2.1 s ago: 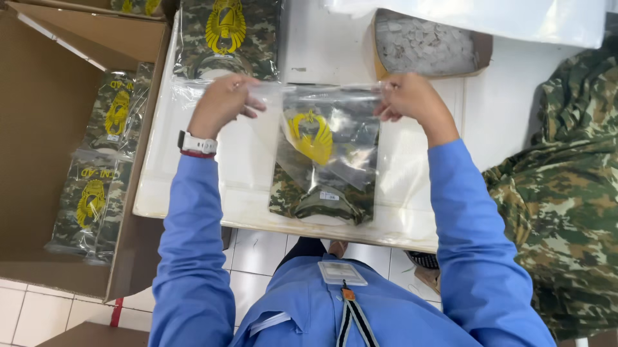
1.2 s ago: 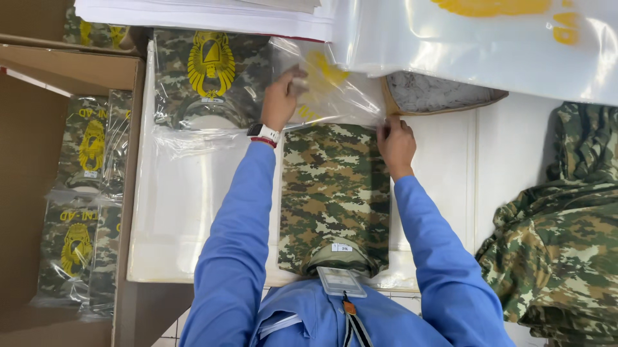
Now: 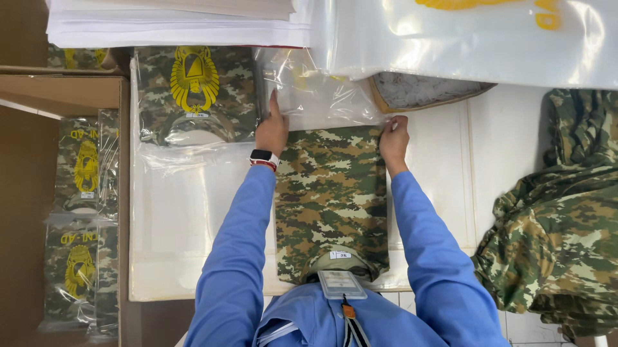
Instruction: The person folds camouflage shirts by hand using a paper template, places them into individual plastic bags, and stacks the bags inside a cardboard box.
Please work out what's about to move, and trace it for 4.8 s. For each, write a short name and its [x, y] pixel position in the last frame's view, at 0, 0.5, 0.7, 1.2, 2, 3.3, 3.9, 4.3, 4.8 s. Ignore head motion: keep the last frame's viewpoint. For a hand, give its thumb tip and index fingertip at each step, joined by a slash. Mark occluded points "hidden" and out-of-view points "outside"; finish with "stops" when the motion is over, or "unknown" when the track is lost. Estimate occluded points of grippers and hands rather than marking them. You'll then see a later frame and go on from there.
clear plastic bag with yellow emblem: [321, 92] [319, 97] [326, 106] [337, 113] [312, 107] [320, 125] [333, 213] [327, 199] [331, 205]
camouflage shirt: [331, 202] [331, 202] [331, 202] [331, 202] [331, 206] [330, 210] [330, 210] [325, 183] [326, 183]
left hand: [285, 119]/[273, 92] [282, 128]/[276, 110] [280, 134]/[275, 116] [285, 134]/[278, 123] [258, 150]/[255, 151] [269, 189]/[262, 191] [283, 307]/[282, 310] [279, 282]/[273, 283] [285, 253]/[276, 245]
right hand: [393, 122]/[394, 121] [384, 148]/[388, 144] [380, 170]/[380, 163] [282, 215]/[272, 212] [288, 198]/[286, 202] [377, 186]/[384, 190] [398, 300]/[405, 300] [391, 273]/[397, 277] [379, 251]/[378, 251]

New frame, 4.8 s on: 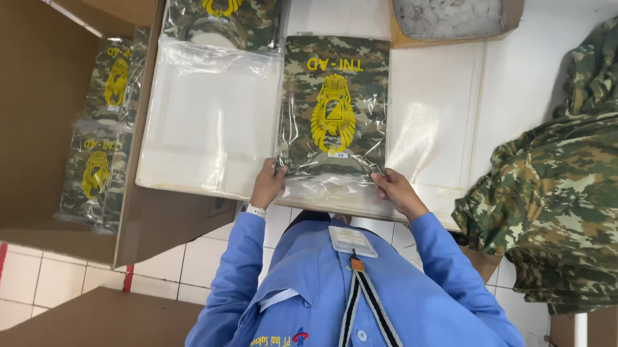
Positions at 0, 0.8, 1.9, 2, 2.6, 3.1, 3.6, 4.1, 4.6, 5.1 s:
clear plastic bag with yellow emblem: [333, 118] [321, 90] outside outside stops
camouflage shirt: [333, 108] [335, 81] outside outside stops
camouflage shirt: [550, 198] [550, 198] [550, 198] [550, 198] outside outside outside [428, 218] [493, 128] [421, 179]
left hand: [283, 166]/[277, 161] [211, 173]/[215, 166] [199, 157]/[208, 155] [224, 151]/[233, 152] [349, 166]/[353, 169] [377, 159]/[380, 154] [574, 229]/[573, 220] [381, 176]/[378, 183] outside unknown
right hand: [372, 175]/[372, 178] [366, 124]/[373, 113] [275, 27]/[287, 17] [302, 77]/[308, 60] [560, 192]/[567, 183] [598, 137]/[616, 125] [582, 219]/[592, 229] [537, 261]/[543, 270] unknown

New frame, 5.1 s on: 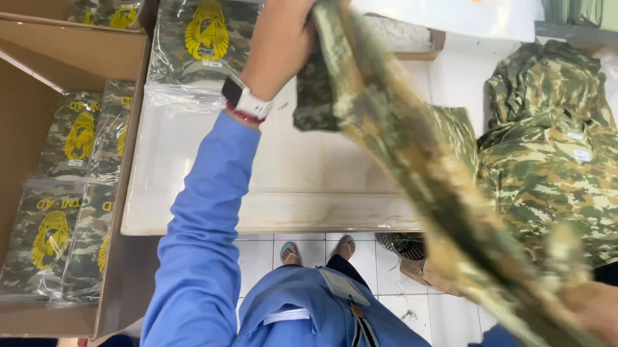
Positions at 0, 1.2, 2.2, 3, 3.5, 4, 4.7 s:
camouflage shirt: [425, 173] [333, 173] [341, 151] [338, 160] [338, 160] [333, 166] [344, 158]
right hand: [537, 318]/[493, 302] [419, 146]/[426, 136] [394, 155]/[403, 139] [297, 172]/[295, 165] [322, 166]/[319, 165] [443, 246]/[459, 238] [468, 236]/[486, 227]

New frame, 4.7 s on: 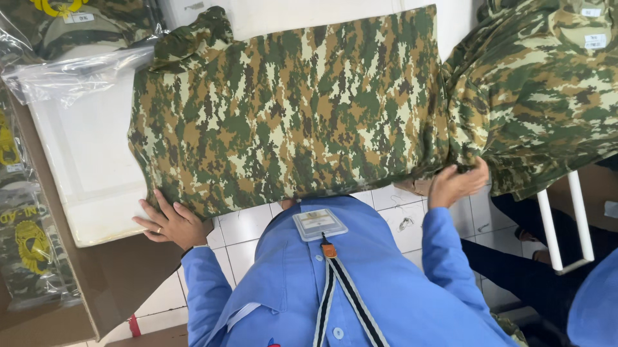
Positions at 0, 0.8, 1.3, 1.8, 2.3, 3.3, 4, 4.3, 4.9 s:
camouflage shirt: [290, 116] [277, 118] [277, 118] [277, 118] [277, 118] [277, 118] [277, 118] [277, 118] [297, 101]
white paper template: hidden outside outside [189, 94] [278, 139] [228, 153] [222, 154] [224, 148] [233, 163]
left hand: [174, 204]/[157, 191] [176, 207]/[156, 194] [171, 204]/[153, 192] [127, 166]/[129, 148] [202, 186]/[193, 172] [220, 208]/[200, 191] [220, 208]/[199, 189] [210, 193]/[201, 184] [155, 83]/[142, 79]
right hand: [449, 170]/[467, 158] outside outside [300, 114]/[284, 117] [357, 126]/[356, 115] [305, 132]/[306, 121] [295, 140]/[303, 130] [293, 137]/[302, 127] [401, 27]/[398, 7]

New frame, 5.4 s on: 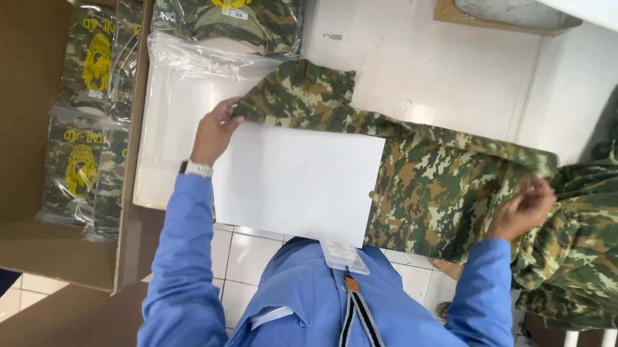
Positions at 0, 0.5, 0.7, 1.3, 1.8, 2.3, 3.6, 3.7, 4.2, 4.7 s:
camouflage shirt: [391, 178] [394, 191] [388, 202] [389, 201] [377, 199] [374, 184] [324, 242] [327, 243] [359, 204] [350, 222]
left hand: [241, 117]/[241, 100] [242, 140]/[240, 131] [236, 142]/[245, 140] [248, 134]/[251, 144] [251, 154]/[248, 142] [234, 132]/[233, 120] [263, 197]/[257, 197] [260, 200]/[260, 200] [234, 236]/[237, 225] [234, 266]/[246, 259]
right hand: [528, 187]/[531, 182] [516, 163]/[514, 155] [535, 202]/[532, 200] [326, 143]/[327, 118] [493, 198]/[497, 185] [526, 147]/[528, 156] [390, 232]/[384, 224] [428, 252]/[433, 245] [460, 251]/[457, 247] [475, 272]/[479, 275]

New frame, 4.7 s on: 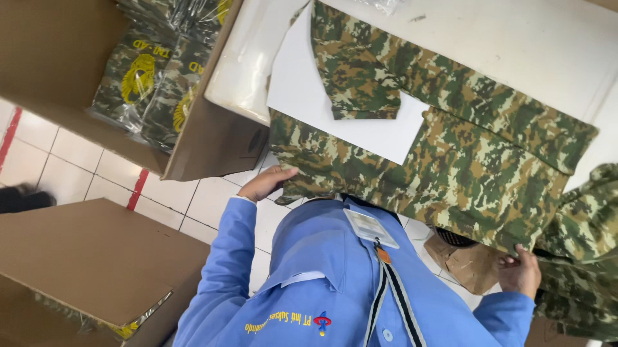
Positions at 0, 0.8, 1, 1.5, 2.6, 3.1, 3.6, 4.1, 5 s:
camouflage shirt: [430, 145] [437, 114] [411, 120] [402, 107] [405, 110] [405, 107] [416, 110] [426, 114] [415, 108]
left hand: [299, 169]/[305, 172] [341, 37]/[340, 29] [301, 98]/[292, 89] [300, 74]/[293, 73] [311, 74]/[301, 62] [310, 77]/[300, 66] [309, 76]/[300, 67] [308, 75]/[298, 66] [304, 78]/[288, 70]
right hand: [519, 246]/[524, 250] [493, 96]/[498, 88] [386, 46]/[386, 38] [369, 48]/[376, 35] [363, 47]/[366, 37] [351, 67]/[352, 65] [389, 72]/[390, 63] [470, 38]/[473, 23] outside

